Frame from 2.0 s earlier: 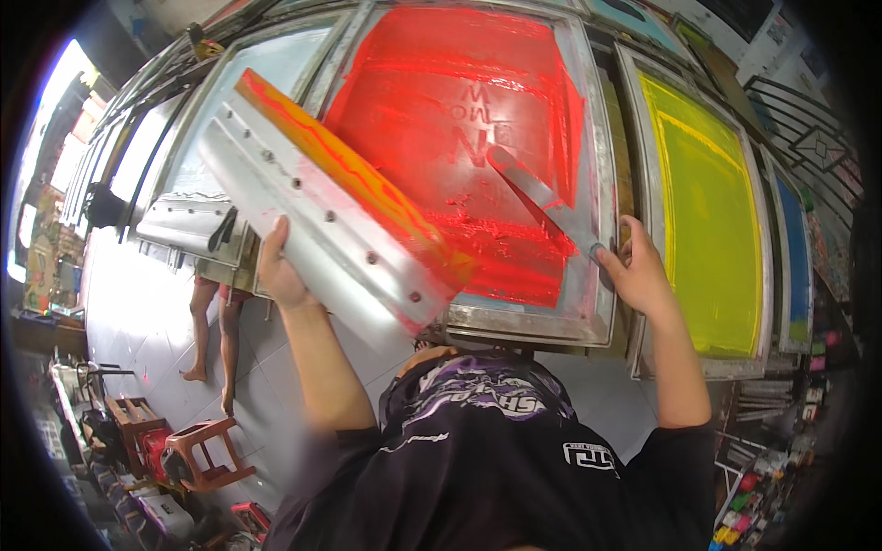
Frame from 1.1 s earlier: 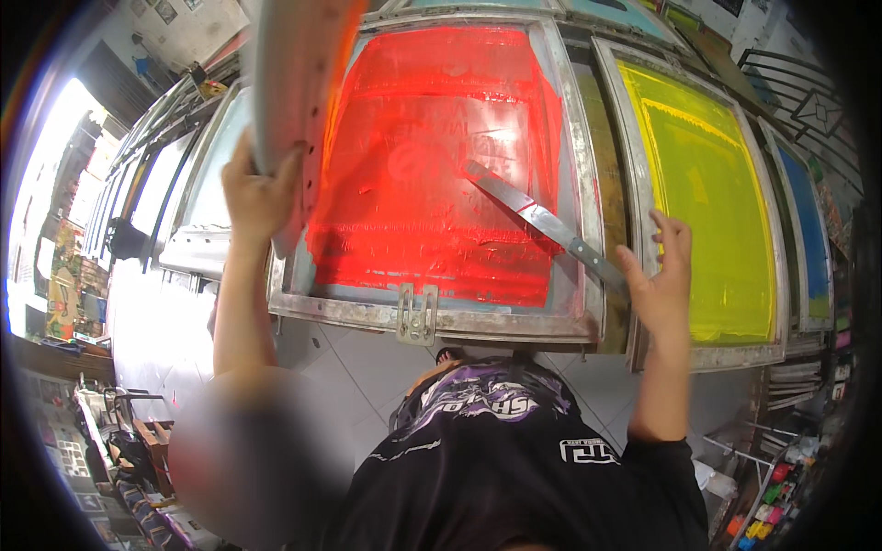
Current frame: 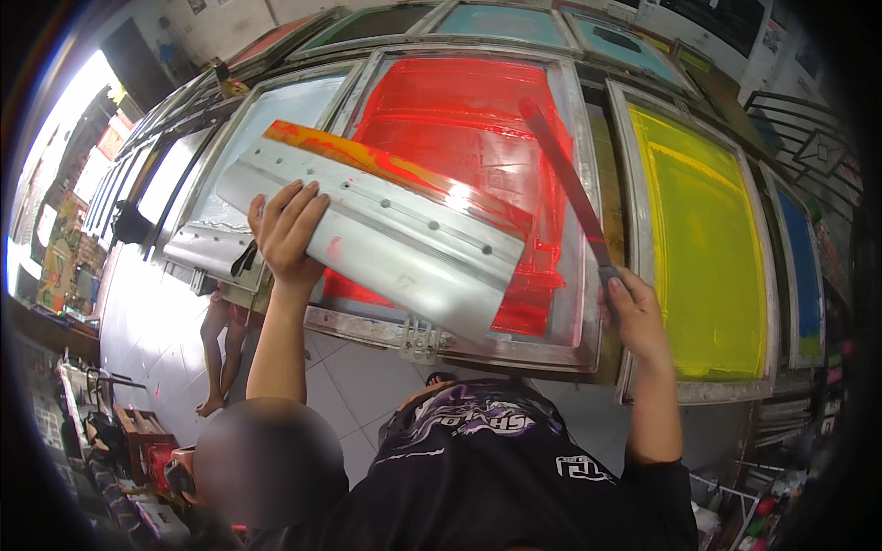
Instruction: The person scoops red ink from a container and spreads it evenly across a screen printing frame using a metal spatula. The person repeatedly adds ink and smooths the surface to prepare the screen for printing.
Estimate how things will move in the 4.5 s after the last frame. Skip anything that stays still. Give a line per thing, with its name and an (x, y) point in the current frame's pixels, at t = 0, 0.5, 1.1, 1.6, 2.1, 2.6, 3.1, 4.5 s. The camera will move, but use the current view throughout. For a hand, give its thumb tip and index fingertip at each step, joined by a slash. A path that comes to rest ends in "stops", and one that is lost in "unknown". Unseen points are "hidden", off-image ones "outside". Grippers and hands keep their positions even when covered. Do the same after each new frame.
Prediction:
aluminium squeegee with orange blade: (379, 227) (381, 207) (354, 186) (354, 157) (363, 173) (698, 510) hidden hidden
long metal spatula: (573, 193) (544, 200) (544, 259) (550, 249) (585, 286) hidden hidden hidden
left hand: (327, 216)/(324, 198) (321, 197)/(310, 178) (298, 185)/(285, 166) (299, 181)/(284, 159) (301, 181)/(293, 141) (685, 506)/(727, 486) outside unknown
right hand: (610, 280)/(599, 271) (593, 290)/(553, 296) (604, 328)/(575, 338) (575, 302)/(588, 279) (552, 338)/(546, 328) outside outside unknown

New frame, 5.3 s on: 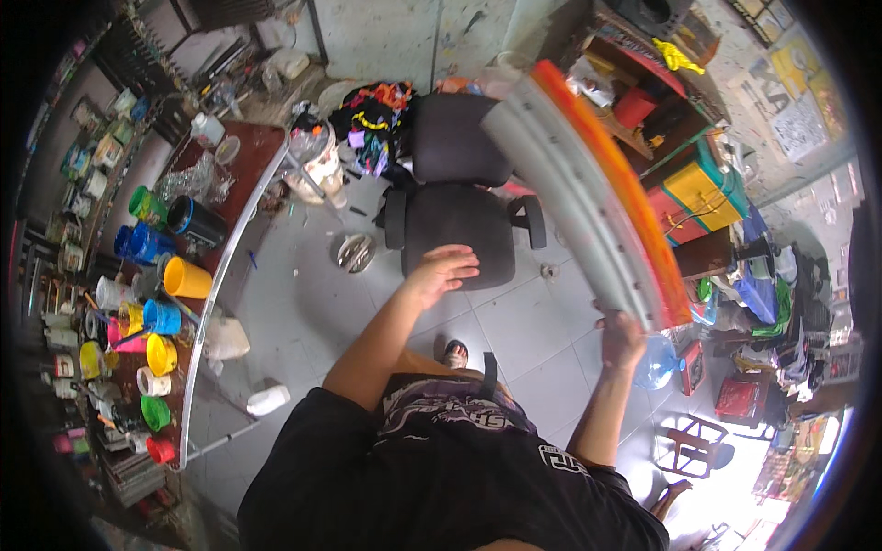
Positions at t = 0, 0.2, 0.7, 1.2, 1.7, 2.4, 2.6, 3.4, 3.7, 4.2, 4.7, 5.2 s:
aluminium squeegee with orange blade: (595, 193) (598, 154) (474, 83) outside outside outside outside outside outside outside outside hidden
left hand: (463, 255)/(467, 249) (354, 233)/(359, 233) (279, 181)/(290, 182) (257, 141)/(274, 141) (271, 65)/(282, 63) (299, 20)/(309, 23) (297, 25)/(305, 28) (310, 27)/(316, 30) (307, 29)/(313, 33) (312, 32)/(317, 36) (308, 43)/(318, 43) (310, 32)/(316, 34)
right hand: (619, 317)/(625, 288) (629, 268)/(641, 248) (507, 175)/(527, 167) (555, 58)/(566, 47) outside unknown

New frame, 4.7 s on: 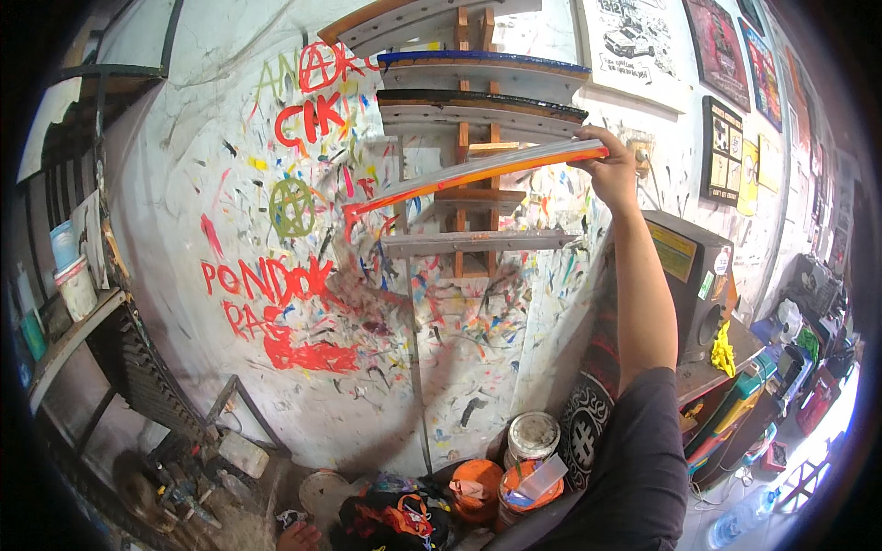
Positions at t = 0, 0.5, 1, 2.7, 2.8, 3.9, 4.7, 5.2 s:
aluminium squeegee with orange blade: (475, 171) (497, 24) (469, 14) (472, 25) (469, 26) (469, 30) hidden hidden
left hand: (293, 525)/(306, 523) (292, 518)/(303, 523) (296, 529)/(308, 530) (451, 328)/(423, 287) (451, 328)/(423, 288) (447, 329)/(415, 286) outside unknown
right hand: (572, 156)/(577, 134) (611, 66)/(612, 54) (574, 23)/(582, 9) (564, 35)/(573, 26) (560, 37)/(570, 27) (659, 32)/(631, 34) (662, 542)/(637, 543) outside

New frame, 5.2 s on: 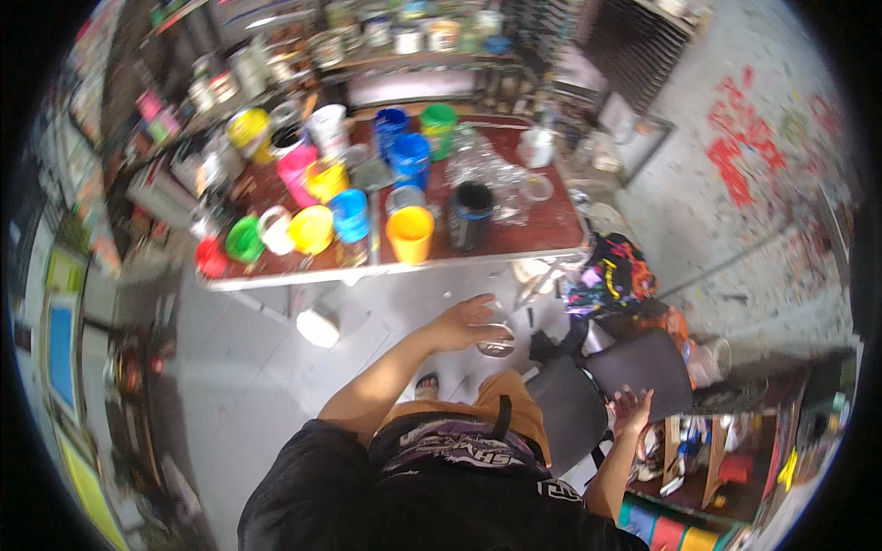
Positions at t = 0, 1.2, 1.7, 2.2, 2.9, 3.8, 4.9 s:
red ink container: (211, 256) (211, 256) (211, 256) (211, 256) (211, 255) (202, 270) (152, 525)
left hand: (497, 336)/(487, 299) (242, 439)/(237, 444) (239, 296)/(216, 287) (235, 284)/(218, 259) (231, 281)/(219, 253) (229, 287)/(208, 269) (168, 508)/(170, 533)
right hand: (654, 389)/(642, 387) (294, 333)/(309, 317) (289, 284)/(302, 277) (315, 297)/(344, 294) (315, 301)/(332, 294) (324, 308)/(338, 298) (153, 351)/(153, 346)

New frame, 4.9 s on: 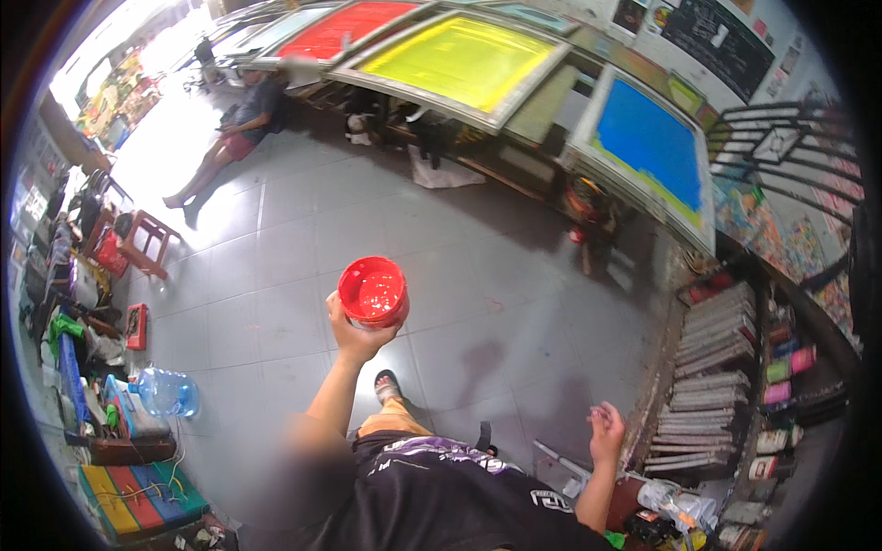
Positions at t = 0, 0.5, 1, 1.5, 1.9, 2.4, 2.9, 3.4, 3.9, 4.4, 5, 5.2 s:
long metal spatula: (345, 44) (345, 44) (345, 44) (346, 41) (350, 33) (374, 22) (353, 27) (345, 31) (353, 26) (362, 24) stops
red ink container: (373, 293) (234, 216) (239, 115) (237, 70) (248, 49) (265, 34) stops
left hand: (398, 323)/(360, 285) (266, 243)/(239, 224) (255, 142)/(238, 133) (245, 92)/(238, 85) (251, 67)/(249, 61) (265, 49)/(264, 43) (270, 44)/(273, 38) stops
right hand: (595, 414)/(600, 405) (432, 263)/(432, 261) (325, 85)/(326, 82) (352, 57)/(364, 56) (361, 48)/(367, 41) (371, 38)/(386, 31) (345, 43)/(361, 41) (336, 46)/(352, 45) (350, 38)/(363, 37) (357, 39)/(368, 39) (352, 48)/(366, 39) (353, 50)/(367, 43)

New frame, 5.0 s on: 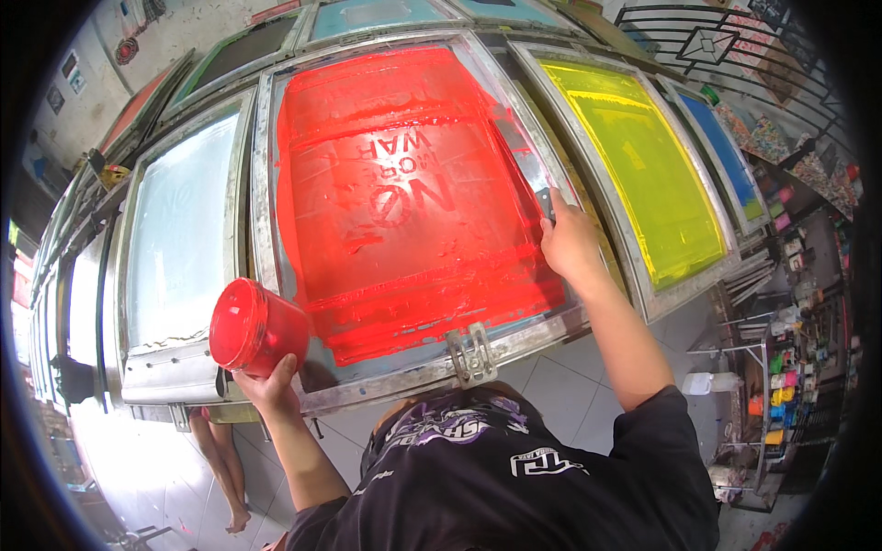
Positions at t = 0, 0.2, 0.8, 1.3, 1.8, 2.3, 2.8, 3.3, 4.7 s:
long metal spatula: (528, 165) (524, 168) (498, 176) (449, 168) (384, 180) (323, 194) (454, 167) (528, 196) (472, 274)
red ink container: (259, 329) (259, 329) (258, 326) (251, 331) (245, 342) (231, 353) (297, 275) (372, 241) (343, 266)
left hand: (287, 355)/(248, 322) (291, 355)/(248, 321) (291, 353)/(250, 312) (286, 358)/(245, 318) (282, 372)/(241, 331) (271, 383)/(228, 341) (343, 297)/(285, 264) (411, 276)/(342, 228) (381, 297)/(314, 262)
right hand: (544, 222)/(555, 190) (541, 224)/(551, 195) (514, 227)/(524, 204) (475, 227)/(485, 200) (421, 234)/(430, 206) (367, 229)/(368, 205) (514, 221)/(501, 178) (634, 268)/(630, 230) (606, 321)/(576, 271)

